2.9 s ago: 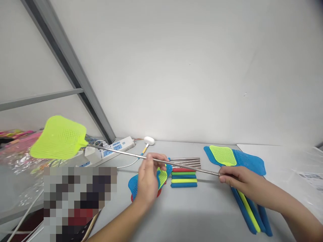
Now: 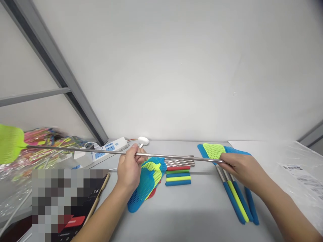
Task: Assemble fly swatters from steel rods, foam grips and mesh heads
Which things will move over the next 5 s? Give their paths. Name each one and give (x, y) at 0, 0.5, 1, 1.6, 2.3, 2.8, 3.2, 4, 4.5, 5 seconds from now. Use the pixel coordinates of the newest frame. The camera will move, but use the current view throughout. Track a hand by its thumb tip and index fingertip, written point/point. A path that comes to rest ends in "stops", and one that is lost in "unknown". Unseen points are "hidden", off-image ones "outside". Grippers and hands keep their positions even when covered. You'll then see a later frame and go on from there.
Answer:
neon yellow fly swatter: (126, 154) (127, 156) (122, 160) (117, 164) (141, 156) (156, 154) (154, 155) (163, 161) (172, 159) (171, 166)
left hand: (138, 144)/(134, 161) (140, 148)/(139, 165) (157, 154)/(156, 173) (181, 173)/(176, 191) (118, 141)/(127, 155) (111, 142)/(128, 152) (119, 143)/(135, 152) (145, 152)/(161, 158) (129, 152)/(138, 141) (137, 160)/(144, 146)
right hand: (219, 162)/(229, 169) (212, 166)/(220, 173) (206, 169)/(212, 175) (192, 186)/(194, 192) (207, 169)/(211, 176) (229, 156)/(227, 158) (231, 155)/(227, 157) (212, 164)/(211, 168) (220, 160)/(227, 169) (206, 165)/(224, 175)

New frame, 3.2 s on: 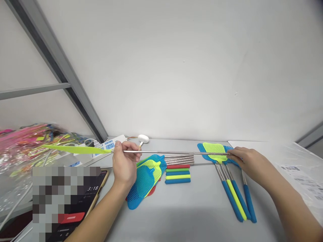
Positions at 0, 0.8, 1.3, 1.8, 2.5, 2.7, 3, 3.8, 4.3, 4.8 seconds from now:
neon yellow fly swatter: (154, 153) (163, 159) (172, 157) (172, 164) (161, 168) (152, 165) (146, 168) (163, 173) (192, 163) (187, 171)
left hand: (119, 140)/(135, 149) (146, 150)/(162, 155) (129, 149)/(139, 139) (137, 157)/(144, 144) (139, 152)/(151, 144) (120, 145)/(137, 142) (119, 143)/(136, 146) (156, 151)/(174, 159) (190, 148)/(205, 160) (190, 180)/(196, 173)
right hand: (230, 154)/(227, 156) (212, 163)/(210, 167) (219, 159)/(226, 168) (206, 164)/(224, 173) (186, 182)/(190, 193) (188, 185)/(192, 194) (178, 194)/(186, 207) (179, 186)/(179, 209) (193, 170)/(192, 186) (186, 179)/(185, 193)

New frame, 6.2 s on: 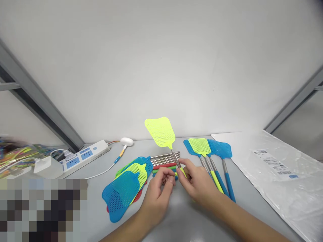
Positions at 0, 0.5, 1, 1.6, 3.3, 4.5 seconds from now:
neon yellow fly swatter: (176, 160) (218, 167) (217, 164) (220, 164) stops
blue foam grip: (156, 188) (156, 188) (156, 188) (156, 188) hidden (176, 183)
left hand: (173, 176)/(175, 178) (170, 186)/(180, 197) (171, 186)/(178, 195) (177, 194)/(182, 202) (186, 207)/(180, 206) (179, 190)/(178, 189)
right hand: (178, 171)/(175, 163) (219, 167)/(215, 154) (220, 166)/(217, 157) (218, 166)/(220, 157) unknown

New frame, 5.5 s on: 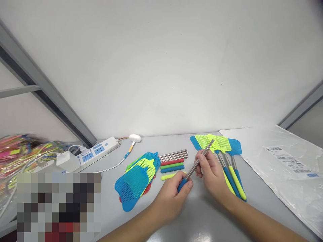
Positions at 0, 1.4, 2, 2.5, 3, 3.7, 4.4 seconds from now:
steel rod: (198, 161) (199, 169) (200, 166) (190, 150) (174, 146) (181, 151) (170, 159)
blue foam grip: (182, 186) (196, 186) hidden hidden (189, 177) (189, 173) (188, 169)
left hand: (192, 181)/(191, 188) (186, 173)/(192, 161) (208, 165)/(217, 183) (198, 147)/(209, 169) (171, 129)/(177, 149) (182, 138)/(189, 153) (147, 177)/(143, 169)
right hand: (200, 155)/(197, 160) (194, 173)/(190, 178) (196, 178)/(186, 175) (188, 174)/(184, 170) (183, 182)/(186, 190) (185, 173)/(182, 176) (185, 170)/(187, 165)

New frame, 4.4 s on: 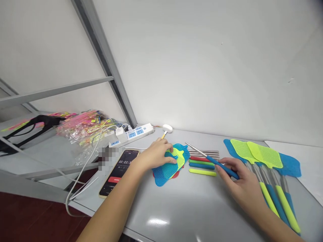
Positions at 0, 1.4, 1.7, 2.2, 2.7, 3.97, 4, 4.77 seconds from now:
steel rod: (202, 153) (213, 168) (220, 167) (220, 168) (219, 167) (224, 153) (224, 153) (219, 149)
blue foam grip: (223, 167) (234, 160) (240, 159) (240, 159) (247, 158) (252, 156) (253, 156) (248, 156)
blue mesh swatter head: (165, 169) (177, 200) (183, 201) (184, 195) (183, 187) (188, 149) (188, 149) (181, 140)
left hand: (178, 162)/(174, 154) (195, 188)/(194, 186) (204, 189)/(202, 186) (201, 178)/(199, 177) (201, 174)/(197, 170) (193, 145)/(193, 145) (194, 145)/(193, 145) (183, 132)/(180, 130)
right hand: (218, 168)/(220, 164) (240, 153)/(233, 158) (246, 151)/(237, 157) (245, 150)/(237, 158) (250, 152)/(243, 159) (254, 151)/(251, 159) (254, 152)/(251, 159) (247, 151)/(246, 161)

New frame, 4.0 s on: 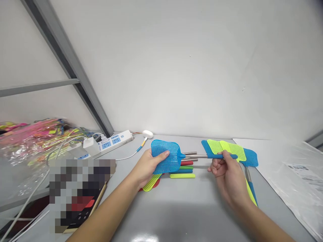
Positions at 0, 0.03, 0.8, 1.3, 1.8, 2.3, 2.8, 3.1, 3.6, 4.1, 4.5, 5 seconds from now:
neon yellow fly swatter: (240, 164) (240, 164) (240, 164) (240, 164) (243, 172) (244, 174) (246, 172) (247, 172) (249, 174) stops
steel rod: (200, 156) (200, 156) (194, 153) (190, 161) (186, 199) (188, 209) (188, 209) (190, 201) (187, 188) (188, 187) (187, 183) (195, 184)
blue foam grip: (222, 156) (223, 156) (218, 156) (204, 192) (180, 233) (181, 238) (182, 234) (189, 232) (193, 229) (193, 225) (194, 221) (211, 219)
blue mesh swatter head: (166, 157) (166, 156) (158, 148) (178, 129) (196, 160) (203, 165) (202, 165) (195, 156) (185, 147) (185, 145) (182, 144) (180, 147)
left hand: (171, 151)/(172, 151) (171, 152)/(172, 151) (160, 139)/(158, 137) (183, 133)/(190, 137) (195, 164)/(201, 178) (201, 170)/(208, 190) (200, 170)/(208, 190) (195, 163)/(206, 183) (184, 155)/(196, 164) (183, 154)/(195, 164) (180, 152)/(193, 159) (189, 157)/(201, 155)
right hand: (223, 151)/(221, 159) (223, 152)/(222, 159) (217, 152)/(217, 161) (220, 184)/(217, 189) (245, 184)/(254, 193) (247, 184)/(256, 198) (247, 184)/(257, 198) (249, 184)/(259, 201) (262, 203)/(255, 188) (252, 213)/(248, 189) (251, 213)/(251, 188) (207, 221)/(202, 205)

